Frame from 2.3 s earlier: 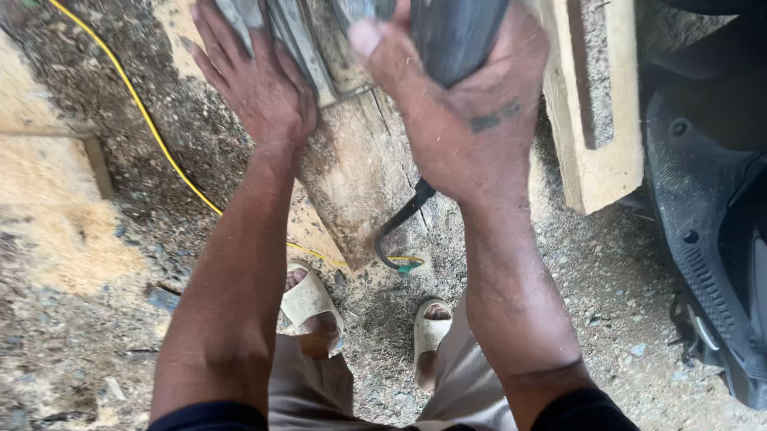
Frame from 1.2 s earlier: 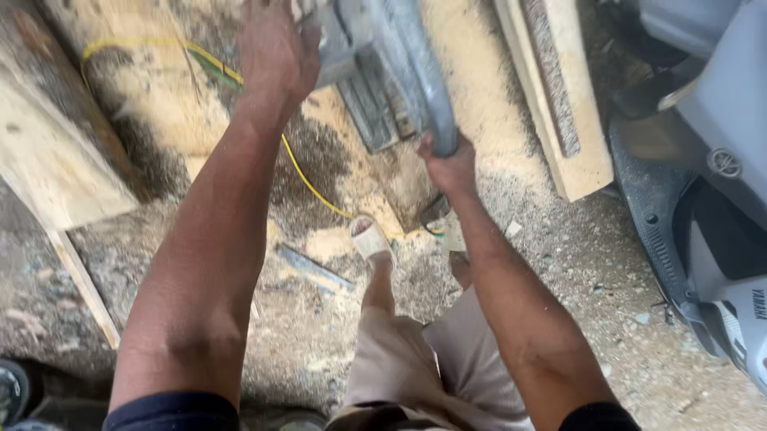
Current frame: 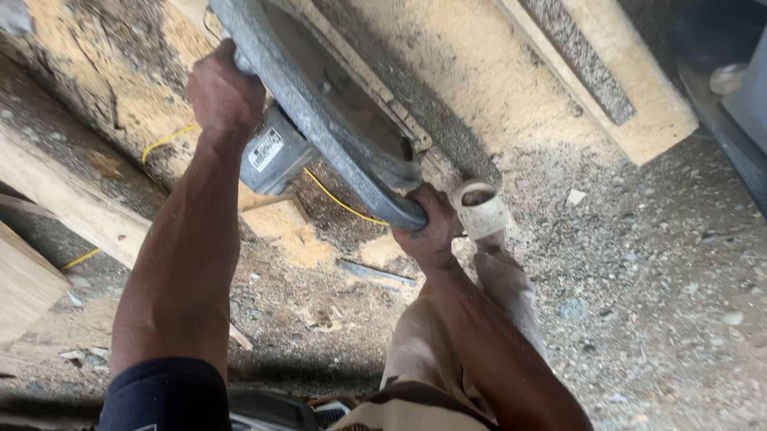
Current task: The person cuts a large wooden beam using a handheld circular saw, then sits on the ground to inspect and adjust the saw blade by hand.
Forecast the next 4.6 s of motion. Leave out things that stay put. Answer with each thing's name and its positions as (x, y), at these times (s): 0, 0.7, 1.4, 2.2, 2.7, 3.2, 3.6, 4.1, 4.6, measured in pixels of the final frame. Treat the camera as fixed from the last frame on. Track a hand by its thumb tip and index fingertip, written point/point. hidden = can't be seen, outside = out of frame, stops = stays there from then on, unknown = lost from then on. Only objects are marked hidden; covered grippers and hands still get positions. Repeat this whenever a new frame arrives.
grey circular saw: (318, 114) (306, 105) (297, 107) (291, 103) (288, 103) (284, 102) (281, 98) stops
left hand: (243, 75)/(240, 56) (240, 56)/(229, 55) (235, 53)/(225, 57) (219, 70)/(197, 33) (219, 67)/(205, 44) (210, 60)/(199, 29) (210, 59)/(200, 33) (222, 72)/(216, 55) (212, 70)/(211, 66)
right hand: (398, 206)/(408, 202) (391, 200)/(402, 197) (383, 195)/(396, 193) (378, 194)/(392, 191) (375, 191)/(390, 191) (372, 188)/(389, 190) (372, 186)/(388, 188) (369, 191)/(385, 191) (369, 192)/(383, 189)

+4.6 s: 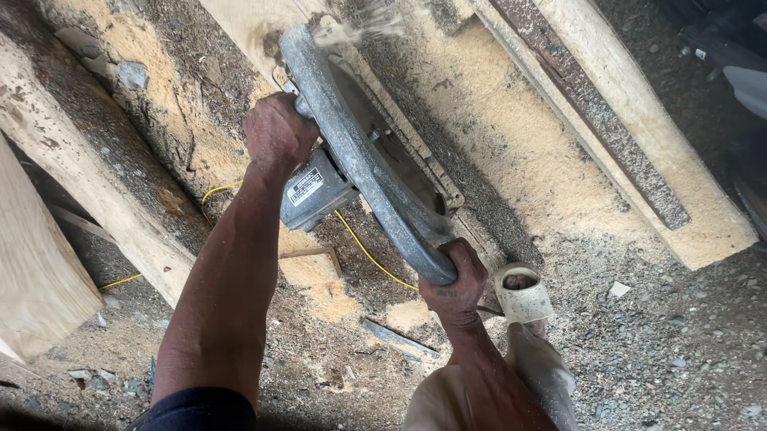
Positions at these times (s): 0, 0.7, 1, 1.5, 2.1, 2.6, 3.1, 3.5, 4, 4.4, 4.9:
grey circular saw: (354, 156) (354, 152) (350, 148) (350, 146) (347, 141) (346, 140) (341, 136) (340, 136) (340, 136) (350, 145) (348, 140)
left hand: (301, 119)/(300, 114) (319, 115)/(304, 113) (302, 113)/(294, 92) (302, 115)/(300, 109) (302, 107)/(298, 105) (301, 104)/(296, 100) (295, 108)/(292, 107) (293, 106)/(291, 106) (293, 102)/(283, 92) (298, 100)/(290, 96) (302, 96)/(296, 85)
right hand: (425, 254)/(439, 255) (426, 253)/(439, 252) (425, 249)/(437, 247) (423, 247)/(436, 247) (421, 244)/(436, 245) (421, 241)/(436, 244) (420, 240)/(433, 242) (416, 240)/(431, 242) (417, 239)/(431, 240) (418, 243)/(430, 235) (413, 238)/(427, 236)

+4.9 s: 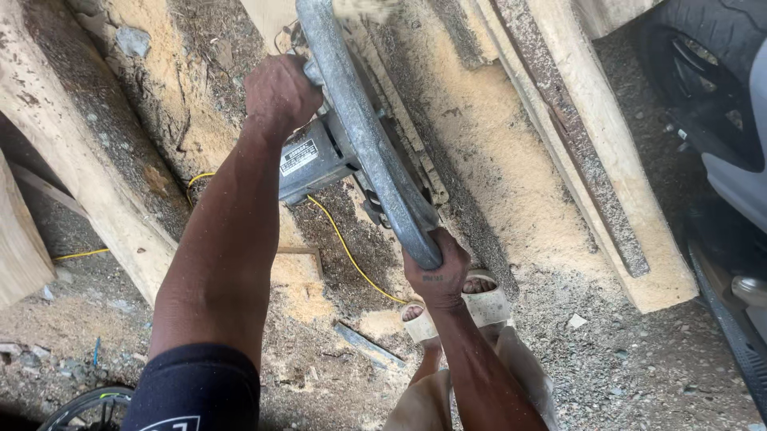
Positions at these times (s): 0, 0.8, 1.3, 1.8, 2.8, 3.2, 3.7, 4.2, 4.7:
left hand: (313, 77)/(308, 66) (304, 73)/(295, 72) (305, 69)/(294, 53) (308, 67)/(291, 55) (304, 65)/(288, 55) (297, 65)/(286, 43) (300, 62)/(285, 42) (303, 59)/(289, 57) (302, 56)/(286, 52)

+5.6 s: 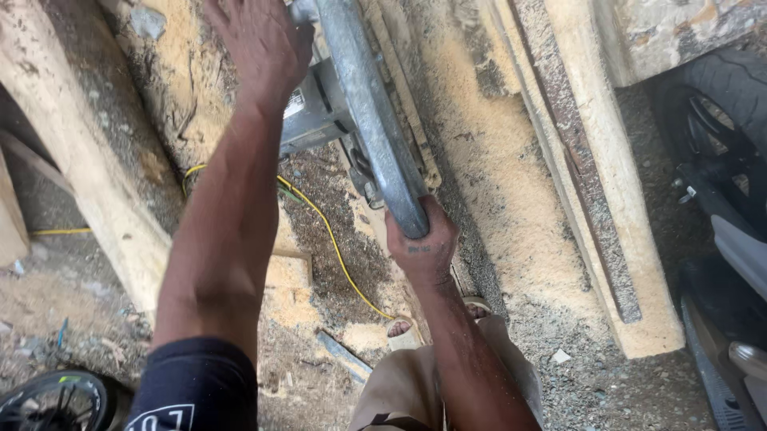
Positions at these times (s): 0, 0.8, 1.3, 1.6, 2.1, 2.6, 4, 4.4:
grey circular saw: (354, 91) (448, 189) (408, 140) (382, 107) (367, 119) (366, 105) (355, 108) (355, 108)
yellow power cord: (297, 192) (351, 218) (279, 192) stops
left hand: (296, 25)/outside (369, 315)/(346, 307) (390, 173)/(392, 167) (388, 156)/(394, 180) (378, 170)/(385, 182) (379, 167)/(390, 179) (358, 151)/(381, 175) (359, 151)/(387, 172)
right hand: (393, 206)/(405, 199) (472, 230)/(481, 219) (450, 241)/(456, 235) (422, 242)/(435, 238) (417, 260)/(433, 234) (413, 248)/(429, 230) (409, 256)/(416, 237) (407, 255)/(416, 236)

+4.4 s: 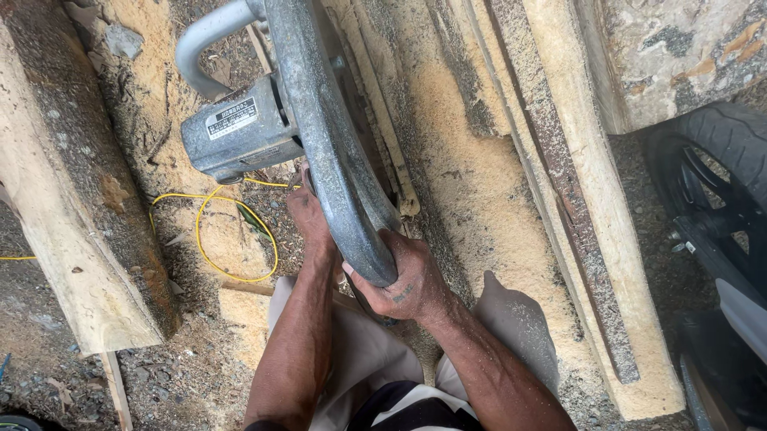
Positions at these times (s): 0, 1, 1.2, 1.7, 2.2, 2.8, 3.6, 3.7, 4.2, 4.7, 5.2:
grey circular saw: (298, 117) (309, 117) (304, 108) (297, 97) (291, 108) (288, 105) (292, 100) stops
left hand: (307, 169)/(339, 193) (312, 171)/(333, 189) (309, 167)/(335, 189) (300, 158)/(324, 176) (322, 163)/(328, 166) (327, 165)/(327, 172) (304, 147)/(330, 166) (304, 148)/(329, 168) (313, 154)/(326, 166) stops
right hand: (350, 268)/(361, 248) (355, 273)/(359, 251) (355, 274)/(359, 248) (350, 255)/(367, 230) (350, 256)/(370, 235) (351, 256)/(368, 240) (347, 248)/(360, 229) stops

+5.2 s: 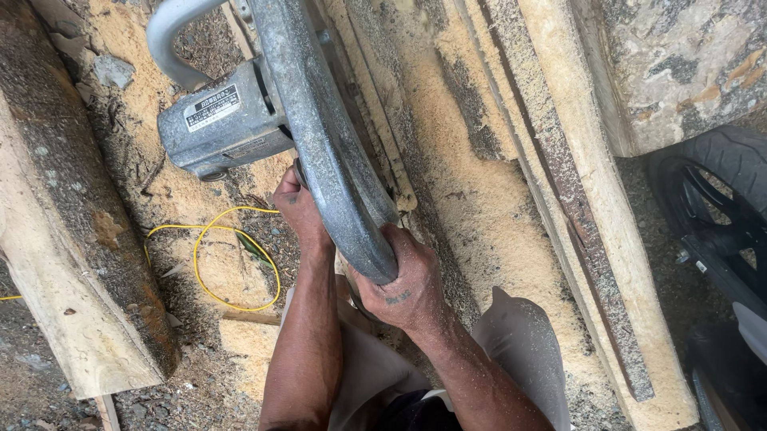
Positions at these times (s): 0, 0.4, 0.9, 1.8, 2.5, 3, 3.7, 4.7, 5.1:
grey circular saw: (285, 108) (285, 107) (284, 109) (277, 93) outside outside outside outside outside
left hand: (319, 161)/(325, 171) (315, 161)/(320, 176) (311, 159)/(321, 174) (295, 152)/(313, 174) outside outside outside outside outside
right hand: (353, 258)/(370, 236) (347, 257)/(366, 236) (347, 257)/(365, 235) (348, 243)/(363, 219) (378, 177)/(401, 150) (345, 167)/(375, 154) (350, 178)/(375, 143) (362, 159)/(385, 143) (357, 151)/(382, 135)

